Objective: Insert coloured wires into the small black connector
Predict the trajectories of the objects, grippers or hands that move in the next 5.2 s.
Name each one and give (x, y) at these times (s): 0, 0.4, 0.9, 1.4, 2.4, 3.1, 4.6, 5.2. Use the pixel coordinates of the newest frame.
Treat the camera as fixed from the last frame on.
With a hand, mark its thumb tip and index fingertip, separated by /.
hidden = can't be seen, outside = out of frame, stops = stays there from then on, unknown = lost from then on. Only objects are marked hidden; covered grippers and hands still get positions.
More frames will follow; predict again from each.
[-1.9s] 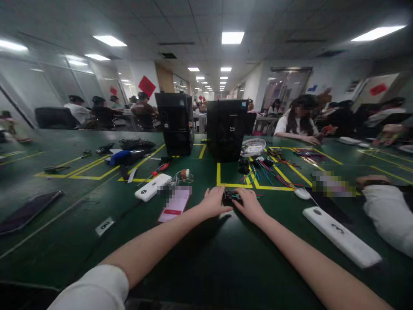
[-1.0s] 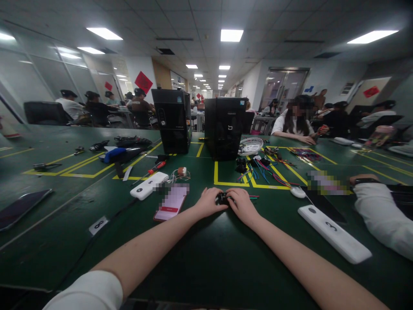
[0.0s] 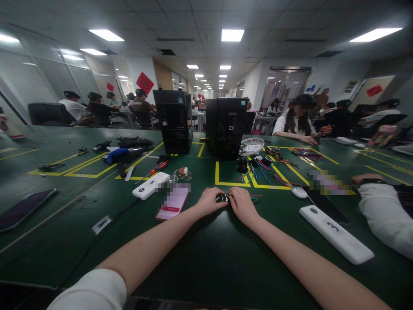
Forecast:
red wire: (255, 196) (255, 198) (255, 200) (259, 206) (259, 202) (225, 211) stops
left hand: (227, 204)/(225, 196) (222, 199)/(219, 192) (225, 206)/(223, 197) (229, 213)/(227, 202) (228, 208)/(225, 199) (224, 204)/(223, 195) stops
right hand: (231, 197)/(227, 197) (229, 201)/(226, 201) (228, 203)/(226, 202) (229, 201)/(229, 203) (234, 194)/(232, 195) (233, 198)/(229, 194) (233, 198)/(229, 199) (234, 219)/(229, 213)

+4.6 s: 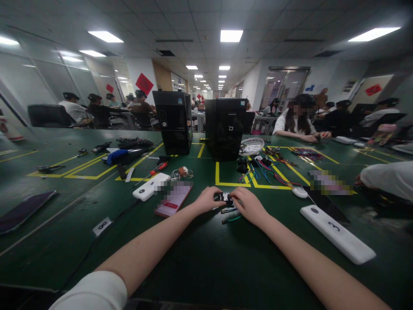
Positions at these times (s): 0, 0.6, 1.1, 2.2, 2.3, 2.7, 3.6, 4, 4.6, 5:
small black connector: (223, 197) (223, 197) (224, 197) (271, 197) (277, 197) (283, 196) (228, 203) (257, 197) (283, 199) (283, 199)
left hand: (225, 203)/(222, 195) (225, 203)/(223, 194) (225, 203)/(223, 194) (227, 208)/(230, 196) (227, 208)/(230, 197) (226, 207)/(230, 199) (229, 213)/(231, 195) (229, 207)/(230, 193) (227, 207)/(231, 197) (227, 207)/(231, 198)
right hand: (234, 198)/(230, 199) (235, 219)/(230, 214) (236, 219)/(233, 218) (269, 200)/(277, 202) (274, 198)/(283, 202) (279, 193)/(289, 198) (234, 210)/(230, 200) (260, 203)/(264, 198) (292, 193)/(289, 192) (289, 192)/(287, 191)

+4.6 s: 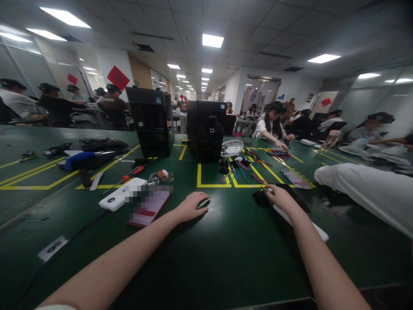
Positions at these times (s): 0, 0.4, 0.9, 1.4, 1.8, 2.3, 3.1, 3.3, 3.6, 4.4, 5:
right hand: (266, 191)/(264, 189) (264, 190)/(262, 189) (262, 194)/(259, 194) (263, 191)/(261, 188) (266, 191)/(265, 190) (265, 191)/(263, 190) (267, 194)/(261, 193) (268, 194)/(262, 192) (266, 194)/(261, 193) (270, 199)/(263, 193) (269, 203)/(263, 196)

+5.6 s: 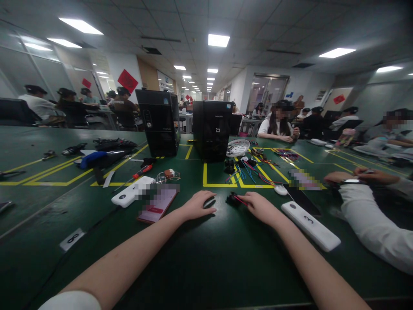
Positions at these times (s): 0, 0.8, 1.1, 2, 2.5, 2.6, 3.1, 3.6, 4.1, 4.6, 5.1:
small black connector: (233, 200) (210, 201) (210, 201) (209, 202) (210, 204) (210, 204) (211, 204) (212, 203) (213, 192) stops
red wire: (241, 201) hidden hidden (214, 217) stops
green wire: hidden (244, 201) (245, 200) (244, 200) (246, 204) (246, 204) (246, 206) (246, 205) (243, 193) (244, 195) (238, 193)
blue wire: hidden hidden hidden hidden hidden hidden (244, 210) (244, 211) (240, 199) (226, 206) (204, 216)
left hand: (215, 211)/(218, 196) (214, 208)/(216, 199) (214, 207)/(215, 199) (215, 208)/(216, 199) (216, 213)/(215, 202) (215, 213)/(215, 202) (216, 212)/(215, 202) (216, 211)/(215, 201) (217, 197)/(217, 189) stops
right hand: (248, 203)/(236, 197) (216, 203)/(213, 201) (218, 202)/(214, 201) (216, 207)/(212, 201) (218, 202)/(218, 203) (218, 202)/(218, 203) (219, 201)/(217, 202) (219, 200)/(218, 202) (219, 188)/(219, 190) (221, 186)/(220, 188) (207, 223)/(205, 221)

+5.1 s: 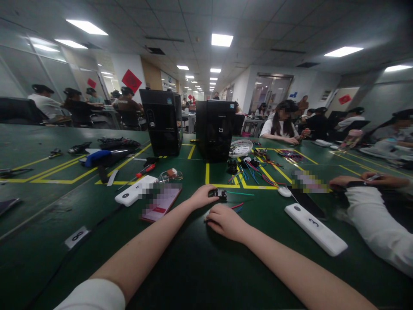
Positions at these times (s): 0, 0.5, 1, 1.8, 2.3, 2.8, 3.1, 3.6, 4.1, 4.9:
small black connector: (217, 194) (217, 193) (219, 193) (218, 190) (215, 188) (215, 189) (215, 190) (216, 190) (237, 195) (277, 197)
red wire: (235, 207) (235, 207) (235, 207) (235, 207) (235, 207) (216, 207) (217, 212) hidden hidden hidden
green wire: (241, 194) (241, 194) (251, 196) hidden hidden hidden hidden hidden hidden hidden
left hand: (218, 198)/(218, 190) (218, 197)/(218, 189) (219, 198)/(218, 190) (217, 194)/(216, 187) (215, 192)/(215, 183) (215, 193)/(214, 182) (215, 193)/(214, 182) (215, 193)/(215, 183) (220, 198)/(222, 187) (219, 198)/(222, 193)
right hand: (210, 224)/(208, 222) (220, 210)/(218, 211) (228, 193)/(225, 191) (227, 186)/(225, 188) (219, 201)/(215, 200) (220, 212)/(219, 207) (225, 214)/(222, 211) (226, 196)/(221, 195) (237, 197)/(243, 195) (288, 189)/(288, 192)

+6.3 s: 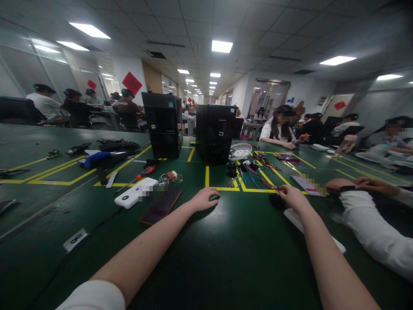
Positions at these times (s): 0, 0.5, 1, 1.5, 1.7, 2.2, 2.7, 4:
right hand: (279, 192)/(278, 190) (277, 193)/(276, 195) (276, 195)/(275, 197) (284, 195)/(283, 195) (283, 197)/(280, 195) (283, 199)/(279, 199) (284, 194)/(282, 197) (267, 198)/(276, 203)

